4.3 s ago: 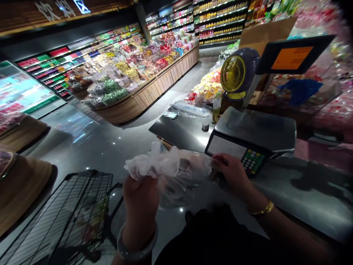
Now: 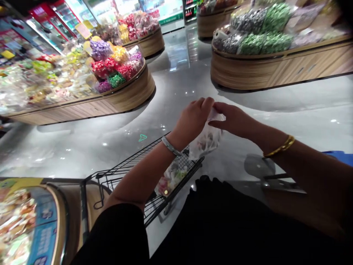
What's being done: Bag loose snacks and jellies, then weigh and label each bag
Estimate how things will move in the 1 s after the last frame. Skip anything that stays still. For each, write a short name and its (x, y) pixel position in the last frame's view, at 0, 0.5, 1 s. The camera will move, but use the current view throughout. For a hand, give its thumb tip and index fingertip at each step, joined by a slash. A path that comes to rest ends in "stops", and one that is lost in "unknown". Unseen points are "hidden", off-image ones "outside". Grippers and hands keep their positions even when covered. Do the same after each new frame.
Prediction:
filled translucent white plastic bag: (206, 137) (184, 140) (172, 142)
left hand: (203, 111)/(211, 107) (174, 119)/(178, 117) (161, 137)/(158, 135)
right hand: (208, 121)/(205, 109) (180, 118)/(182, 120) (172, 119)/(172, 123)

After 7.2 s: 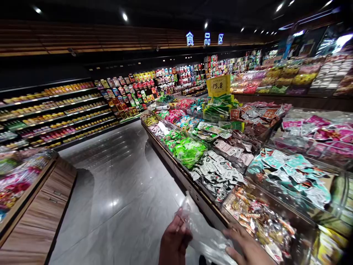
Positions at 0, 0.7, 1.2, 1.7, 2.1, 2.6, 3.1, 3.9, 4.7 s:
clear open plastic bag: (205, 236) (189, 245) (156, 231) (147, 186) (149, 160) (147, 140) (152, 135) (154, 134) (150, 135)
green snack packet: hidden hidden hidden hidden hidden hidden hidden (161, 131) (149, 135)
left hand: (187, 224)/(183, 211) (164, 252)/(168, 242) (136, 226)/(146, 223) (133, 181)/(138, 178) (137, 156)/(140, 154) (141, 136)/(144, 136) (147, 132)/(150, 132) (149, 130)/(152, 131) (145, 133)/(147, 133)
right hand: (225, 250)/(221, 237) (204, 206)/(203, 210) (151, 258)/(153, 251) unknown

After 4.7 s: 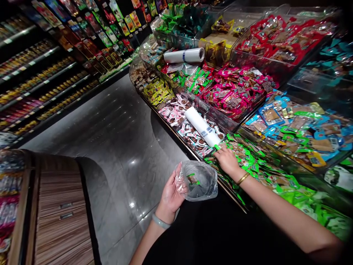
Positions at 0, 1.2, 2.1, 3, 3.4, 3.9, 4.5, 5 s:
clear open plastic bag: (197, 181) (202, 181) (212, 181) (227, 175) (235, 180) (240, 176) (239, 175) (242, 176)
green snack packet: (192, 180) (197, 180) (207, 182) (225, 176) (232, 177) (238, 175) hidden hidden
blue snack packet: hidden hidden hidden hidden (270, 113) (288, 113) hidden hidden
left hand: (177, 172)/(181, 164) (182, 168)/(187, 160) (189, 166)/(195, 158) (204, 161)/(209, 152) (209, 162)/(211, 152) (214, 157)/(218, 149) stops
right hand: (216, 157)/(215, 158) (223, 159)/(224, 159) (244, 142)/(241, 142) (256, 151)/(251, 154) (269, 116)/(277, 110) (282, 117)/(278, 118) (255, 123)/(250, 120) (253, 101)/(253, 102)

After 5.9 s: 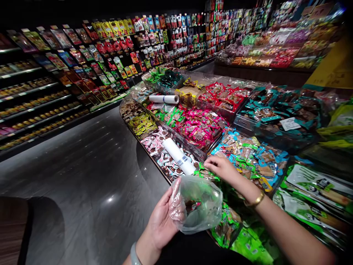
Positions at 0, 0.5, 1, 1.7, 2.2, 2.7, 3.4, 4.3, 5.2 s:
pink snack packet: hidden hidden (198, 132) (192, 202) (191, 205) (191, 205) hidden hidden hidden
pink snack packet: hidden hidden hidden hidden hidden (211, 137) (191, 203) hidden hidden
pink snack packet: hidden hidden hidden hidden hidden hidden hidden (207, 135) (193, 204)
right hand: (204, 165)/(204, 168) (196, 145)/(195, 144) (203, 131)/(202, 135) (206, 183)/(203, 186) (203, 145)/(200, 145) (214, 135)/(215, 137) (206, 159)/(206, 161) (210, 135)/(209, 136) (202, 168)/(201, 170)

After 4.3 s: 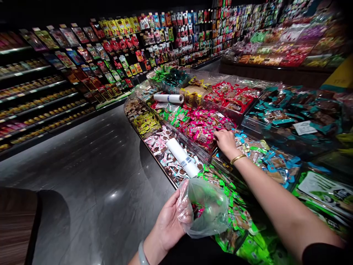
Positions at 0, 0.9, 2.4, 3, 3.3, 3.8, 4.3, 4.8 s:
pink snack packet: (213, 137) (199, 210) hidden hidden hidden hidden hidden hidden
pink snack packet: hidden hidden (205, 200) (198, 208) (198, 207) (199, 206) hidden hidden
pink snack packet: hidden hidden hidden hidden hidden (207, 132) (211, 198) (200, 208)
right hand: (216, 137)/(214, 138) (207, 171)/(207, 173) (208, 189)/(208, 191) (211, 141)/(211, 142) (205, 139)/(206, 134) (212, 132)/(211, 134) (214, 192)/(210, 194) (214, 215)/(209, 206)

